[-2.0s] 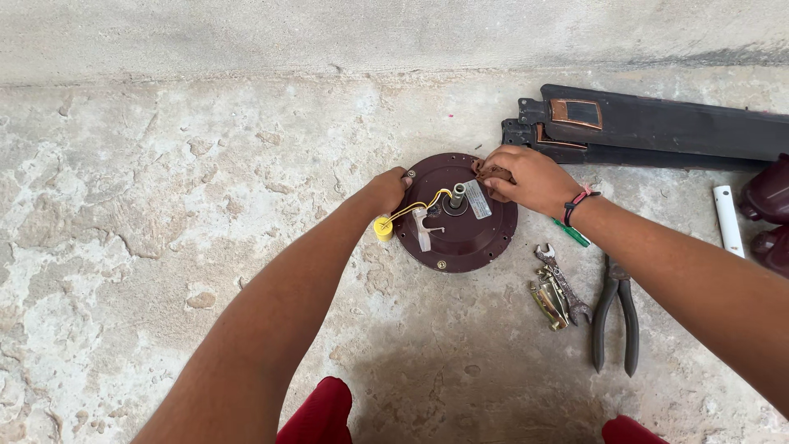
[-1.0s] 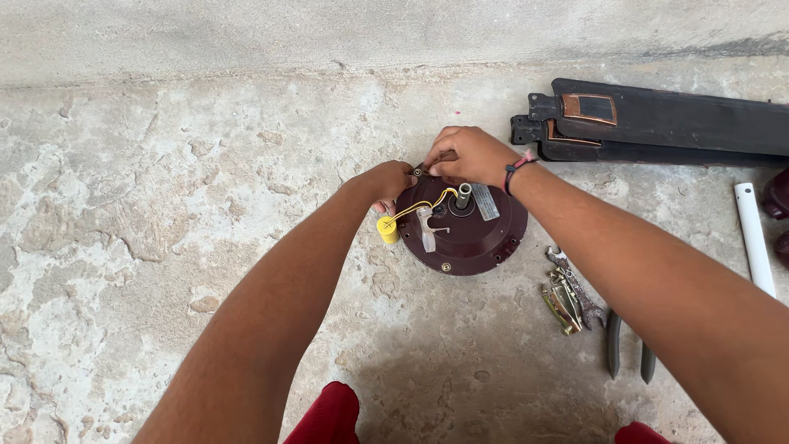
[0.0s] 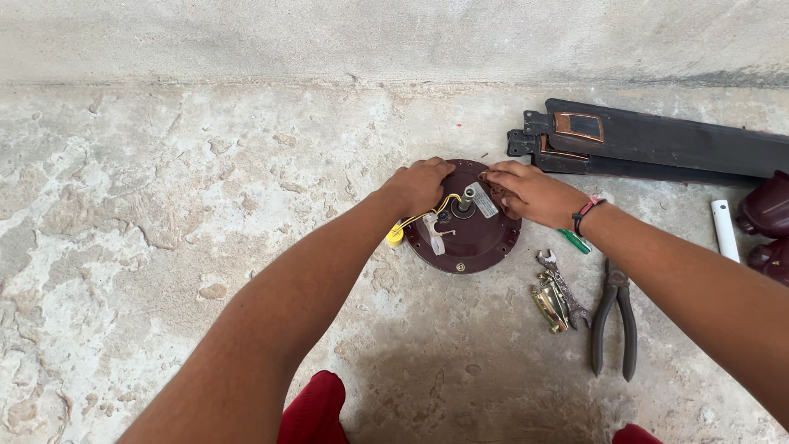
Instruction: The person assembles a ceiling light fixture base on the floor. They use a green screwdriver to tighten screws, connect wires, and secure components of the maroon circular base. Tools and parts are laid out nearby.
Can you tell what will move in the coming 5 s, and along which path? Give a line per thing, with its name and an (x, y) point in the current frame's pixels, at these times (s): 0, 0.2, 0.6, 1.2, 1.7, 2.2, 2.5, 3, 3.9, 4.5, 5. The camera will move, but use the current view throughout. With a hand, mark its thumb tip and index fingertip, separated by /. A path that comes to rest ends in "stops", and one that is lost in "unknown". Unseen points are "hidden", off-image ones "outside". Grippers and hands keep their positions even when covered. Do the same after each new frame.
brown cloth rag: (501, 195) (475, 170) (496, 186) (500, 192) (520, 243) (468, 189) (517, 232) (484, 251) (526, 201) (525, 195) (484, 210)
left hand: (439, 191)/(444, 170) (462, 190)/(458, 164) (452, 193)/(444, 167) (421, 206)/(453, 181) (431, 196)/(450, 174) (433, 206)/(457, 170) (430, 207)/(456, 175) (426, 188)/(459, 168) (407, 187)/(409, 182) (423, 186)/(421, 176) (447, 236)/(462, 171)
right hand: (507, 201)/(485, 175) (481, 174)/(465, 166) (504, 197)/(491, 179) (505, 202)/(486, 184) (532, 260)/(517, 249) (473, 209)/(463, 190) (532, 248)/(519, 235) (496, 262)/(483, 241) (525, 215)/(533, 206) (513, 186)/(528, 190) (484, 217)/(474, 192)

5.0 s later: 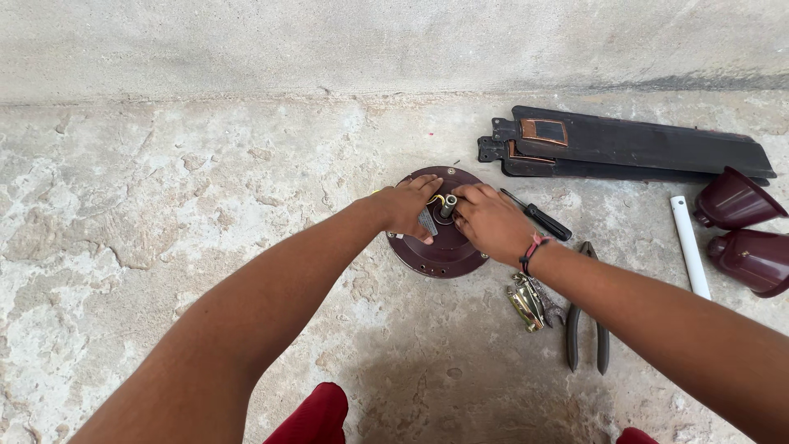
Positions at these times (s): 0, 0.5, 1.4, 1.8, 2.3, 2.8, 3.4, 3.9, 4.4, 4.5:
maroon circular motor base: (440, 222) (439, 227) (443, 220) (444, 217) (441, 216) (443, 211) stops
brown cloth rag: (460, 216) (459, 190) (450, 226) hidden hidden hidden hidden hidden hidden hidden
left hand: (426, 243)/(438, 179) (423, 252)/(430, 179) (422, 247)/(425, 176) (430, 246)/(423, 175) (438, 243)/(418, 173) (454, 232)/(419, 172) (446, 229)/(422, 170) (443, 220)/(441, 174) (448, 218)/(439, 187) (449, 217)/(441, 186)
right hand: (460, 223)/(449, 199) (453, 192)/(446, 181) (473, 244)/(449, 223) (479, 226)/(461, 197) (475, 227)/(464, 193) (475, 246)/(465, 211) (469, 221)/(462, 188) (485, 225)/(476, 208) (466, 211)/(464, 210) (467, 228)/(465, 225)

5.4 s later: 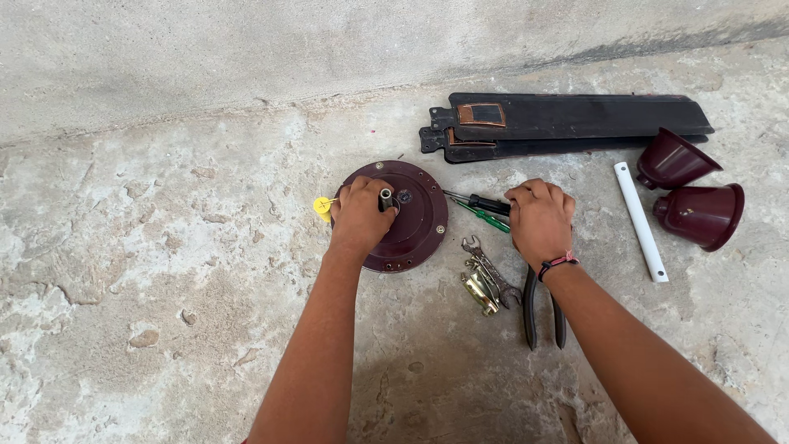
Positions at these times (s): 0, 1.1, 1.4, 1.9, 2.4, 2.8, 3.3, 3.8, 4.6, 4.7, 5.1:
green screwdriver: (486, 216) (435, 184) (441, 178) (438, 174) (437, 178) (451, 169) (433, 172) (452, 178) (436, 179) stops
left hand: (394, 215)/(390, 194) (397, 223)/(390, 191) (396, 223)/(390, 190) (394, 227)/(391, 193) (395, 227)/(393, 195) (391, 226)/(394, 185) (393, 229)/(387, 194) (390, 225)/(372, 191) (397, 224)/(383, 199) stops
right hand: (512, 206)/(507, 196) (421, 194)/(423, 183) (425, 185)/(430, 178) (424, 182)/(430, 178) (421, 182)/(425, 176) (435, 173)/(441, 171) (416, 191)/(419, 181) (431, 192)/(434, 189) (413, 194)/(415, 189) stops

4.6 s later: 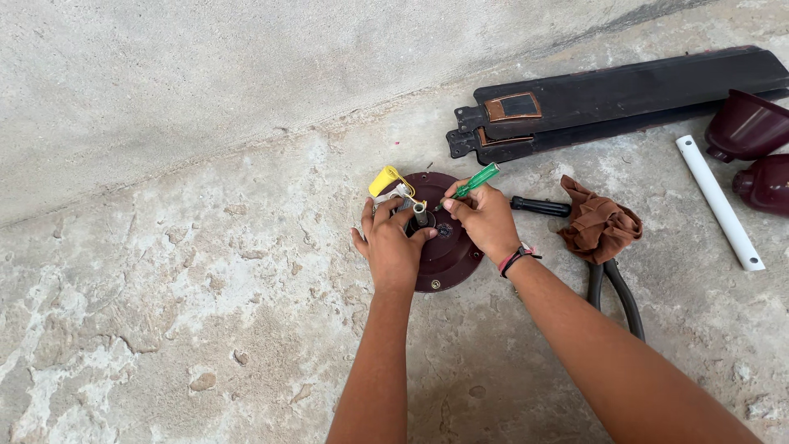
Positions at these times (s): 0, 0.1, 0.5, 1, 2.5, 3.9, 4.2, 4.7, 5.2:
green screwdriver: (471, 186) (473, 188) (472, 188) (479, 175) (510, 153) (448, 188) (473, 175) (507, 222) (501, 243)
left hand: (435, 239)/(417, 214) (434, 237)/(416, 213) (436, 238)/(418, 214) (397, 211)/(411, 195) (371, 157)/(389, 186) (396, 266)/(401, 273) (388, 251)/(398, 257) (385, 245)/(386, 240) (422, 278)/(413, 259)
right hand: (449, 204)/(450, 198) (449, 205)/(450, 199) (447, 207)/(450, 201) (463, 195)/(456, 179) (481, 152)/(482, 156) (434, 189)/(432, 185) (461, 186)/(451, 174) (490, 226)/(493, 231) (489, 216)/(482, 220)

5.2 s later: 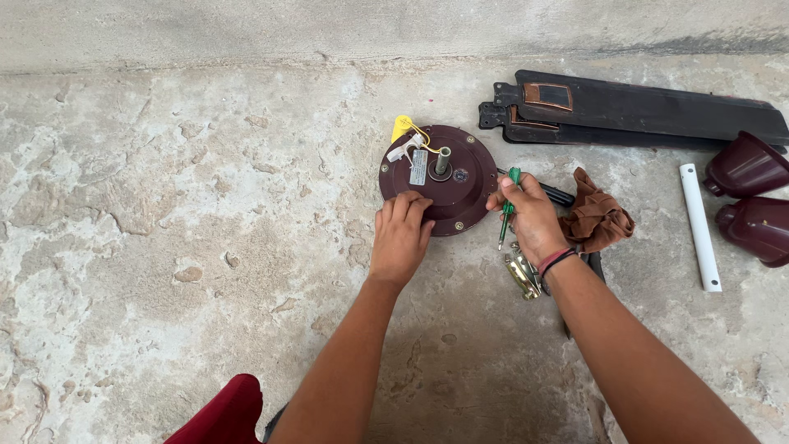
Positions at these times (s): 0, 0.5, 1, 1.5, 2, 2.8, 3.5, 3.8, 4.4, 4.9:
maroon circular motor base: (438, 180) (435, 185) (437, 184) (436, 186) (436, 186) (441, 186) (435, 177) (454, 183) (444, 181) (448, 181)
green screwdriver: (508, 206) (480, 193) (479, 193) (484, 197) (485, 195) (472, 210) hidden hidden hidden hidden
left hand: (428, 222)/(424, 202) (446, 210)/(450, 205) (450, 208)/(455, 203) (452, 209)/(454, 204) (453, 221)/(458, 200) (451, 225)/(457, 209) (446, 219)/(453, 199) (448, 227)/(457, 211) (423, 189)/(426, 180) (400, 181)/(401, 185)
right hand: (505, 177)/(496, 182) (476, 185)/(476, 177) (471, 190)/(474, 180) (472, 193)/(484, 182) (472, 195)/(484, 186) (465, 219)/(462, 208) (478, 185)/(480, 221) (478, 190)/(492, 220) (518, 191)/(527, 195) (497, 183)/(502, 179)

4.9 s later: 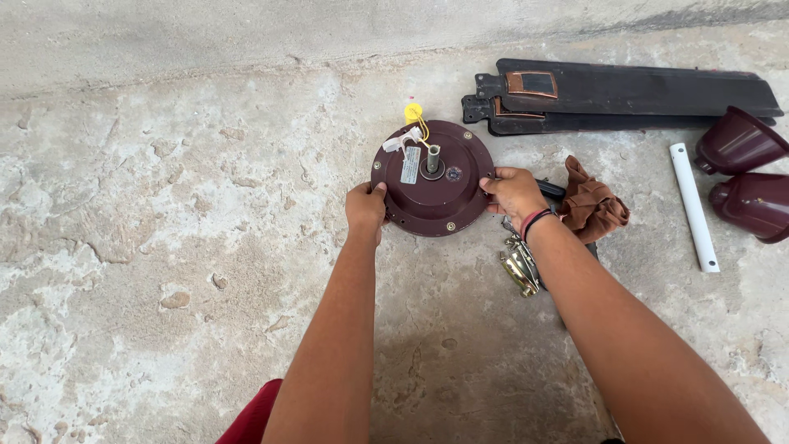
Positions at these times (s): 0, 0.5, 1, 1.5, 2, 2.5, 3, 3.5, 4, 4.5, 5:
maroon circular motor base: (433, 178) (420, 171) (416, 170) (416, 176) (416, 175) (416, 177) (414, 180) (418, 172) (416, 176) (420, 173) (418, 164)
black screwdriver: (545, 189) (506, 160) (509, 149) (458, 262) hidden hidden hidden (408, 139) (395, 153) (373, 180) (322, 175)
left hand: (384, 181)/(384, 184) (371, 181)/(368, 183) (386, 182)/(389, 174) (421, 203)/(426, 196) (435, 217)/(445, 193) (454, 219)/(446, 210) (438, 213)/(449, 187) (430, 210)/(452, 196) (440, 212)/(456, 187) (434, 211)/(457, 191) (431, 177)/(421, 163)
right hand: (483, 177)/(487, 171) (504, 167)/(507, 151) (528, 155)/(537, 136) (464, 179)/(467, 160) (444, 202)/(436, 177) (449, 203)/(434, 173) (475, 171)/(472, 179) (469, 158)/(477, 184) (487, 140)/(485, 146) (486, 143)/(493, 187) (467, 153)/(474, 146)

